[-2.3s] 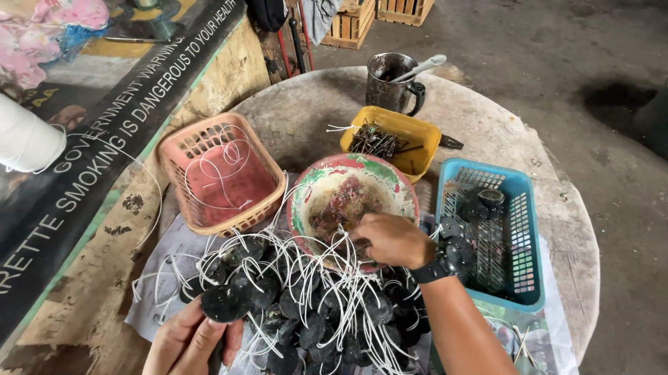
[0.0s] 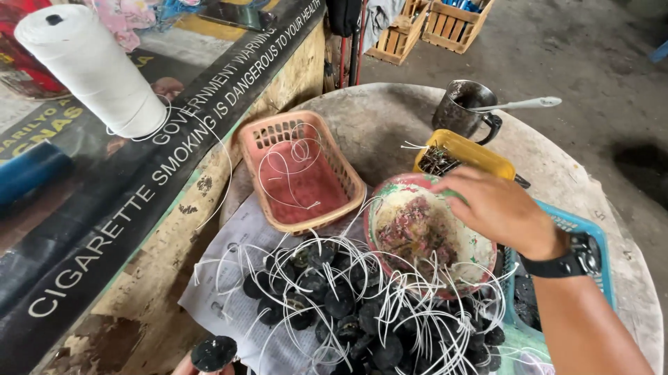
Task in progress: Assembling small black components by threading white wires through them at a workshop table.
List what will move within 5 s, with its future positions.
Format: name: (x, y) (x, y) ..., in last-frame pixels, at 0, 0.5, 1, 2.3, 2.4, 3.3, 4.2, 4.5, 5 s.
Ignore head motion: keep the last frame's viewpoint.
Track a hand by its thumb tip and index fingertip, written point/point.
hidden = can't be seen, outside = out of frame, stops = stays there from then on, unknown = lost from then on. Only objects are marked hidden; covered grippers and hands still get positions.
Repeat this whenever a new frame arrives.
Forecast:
black rubber disc: hidden hidden (197, 373) (455, 361) (447, 363) (584, 242) (644, 202) (620, 189) (601, 193)
short white string: (273, 179) (273, 179) (294, 183) (452, 266) (444, 267) (606, 293) (662, 215) (628, 201) (613, 198)
right hand: (451, 199)/(437, 194) (307, 179)/(310, 172) (312, 163)/(312, 171) (455, 226)/(445, 234) (463, 221)/(453, 228) (601, 284)/(600, 230) outside/(632, 191) (632, 196)/(620, 179) (613, 205)/(608, 173)

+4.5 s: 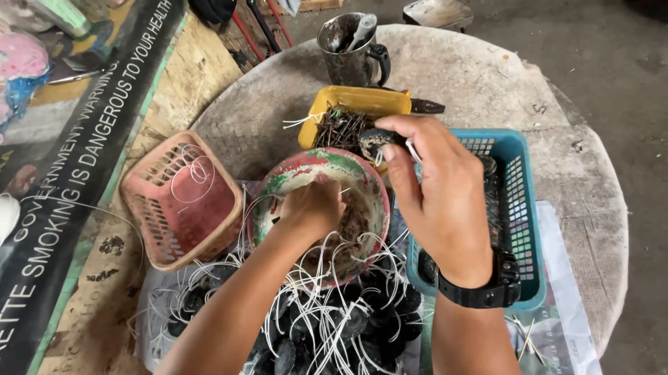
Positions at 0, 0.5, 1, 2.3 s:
black rubber disc: (381, 141) (373, 148) (372, 154) (346, 163)
short white string: (382, 156) (373, 157) (373, 164) (344, 176)
thin needle awl with dark handle: hidden hidden (269, 177) (288, 165)
left hand: (342, 202)/(332, 201) (317, 210)/(334, 198) (301, 164)/(303, 161) (324, 162)/(310, 164)
right hand: (393, 145)/(381, 126) (395, 156)/(368, 123) (395, 163)/(368, 128) (361, 175)/(339, 134)

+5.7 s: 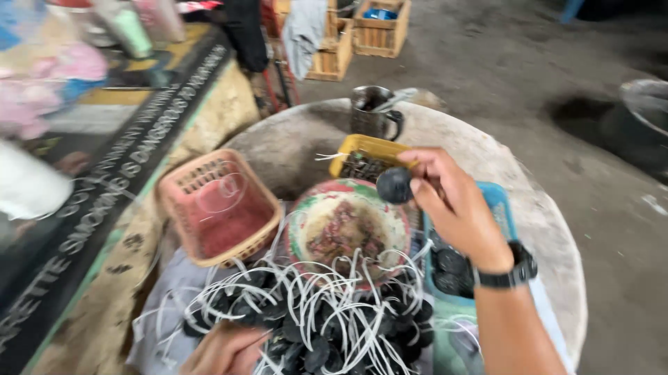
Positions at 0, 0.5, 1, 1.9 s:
black rubber disc: (395, 184) (324, 260) (344, 230) (167, 364)
thin needle awl with dark handle: hidden hidden (333, 245) outside
left hand: (259, 338)/(268, 332) (307, 284)/(309, 279) (330, 250)/(332, 254) outside
right hand: (417, 181)/(403, 159) (326, 245)/(308, 249) (366, 206)/(320, 217) (401, 194)/(391, 181)

